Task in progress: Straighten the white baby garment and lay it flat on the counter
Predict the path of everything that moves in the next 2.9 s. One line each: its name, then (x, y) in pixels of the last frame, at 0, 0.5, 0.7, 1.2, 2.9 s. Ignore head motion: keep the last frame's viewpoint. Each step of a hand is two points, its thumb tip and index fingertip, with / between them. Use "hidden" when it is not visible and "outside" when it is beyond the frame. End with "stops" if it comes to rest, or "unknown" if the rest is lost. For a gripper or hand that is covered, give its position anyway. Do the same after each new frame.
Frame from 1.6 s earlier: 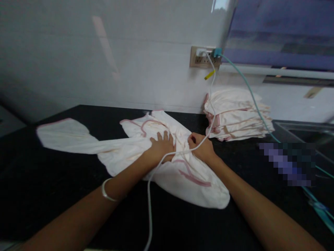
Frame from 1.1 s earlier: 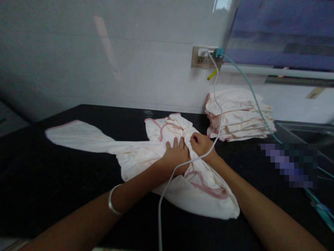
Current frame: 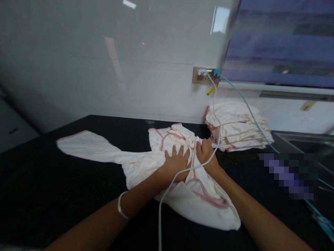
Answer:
white baby garment with pink trim: (172, 171) (171, 166) (171, 167) (169, 167) (169, 190)
left hand: (191, 162)/(188, 150) (172, 140)/(170, 138) (158, 137)/(152, 136) (156, 129)/(157, 133) (207, 196)/(208, 196)
right hand: (199, 143)/(198, 147) (205, 146)/(202, 142) (197, 148)/(193, 146) (185, 159)/(185, 152) (195, 152)/(195, 149)

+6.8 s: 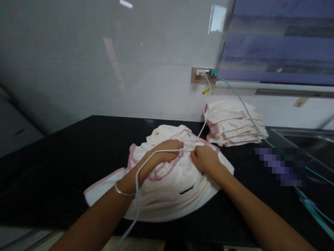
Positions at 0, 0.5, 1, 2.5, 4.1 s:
white baby garment with pink trim: (170, 176) (168, 179) (168, 168) (174, 175) (172, 185)
right hand: (193, 152)/(196, 155) (193, 149)/(194, 151) (189, 154)/(190, 148) (188, 157)/(190, 146) (196, 146)/(199, 149)

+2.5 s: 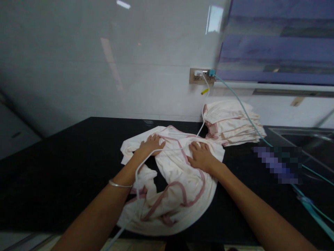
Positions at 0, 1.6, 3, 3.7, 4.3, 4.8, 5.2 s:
white baby garment with pink trim: (173, 176) (172, 185) (176, 186) (173, 182) (171, 187) (175, 200) (178, 214)
right hand: (187, 157)/(189, 146) (195, 146)/(198, 149) (190, 152)/(193, 150) (189, 157)/(193, 140) (200, 145)/(202, 143) (200, 175)/(202, 158) unknown

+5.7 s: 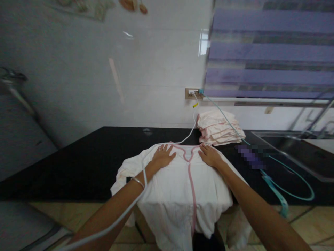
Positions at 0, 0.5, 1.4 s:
left hand: (176, 153)/(172, 146) (176, 149)/(174, 143) (180, 148)/(180, 144)
right hand: (199, 152)/(200, 146) (194, 150)/(198, 143) (192, 149)/(195, 142)

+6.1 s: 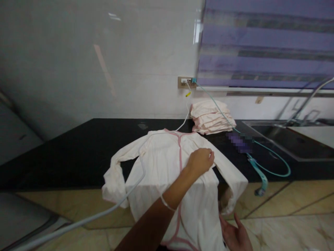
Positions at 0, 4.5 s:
white baby garment with pink trim: (175, 178) (182, 172)
left hand: (212, 155)/(211, 159) (243, 157)/(228, 143)
right hand: (228, 213)/(221, 212) (291, 140)/(292, 138)

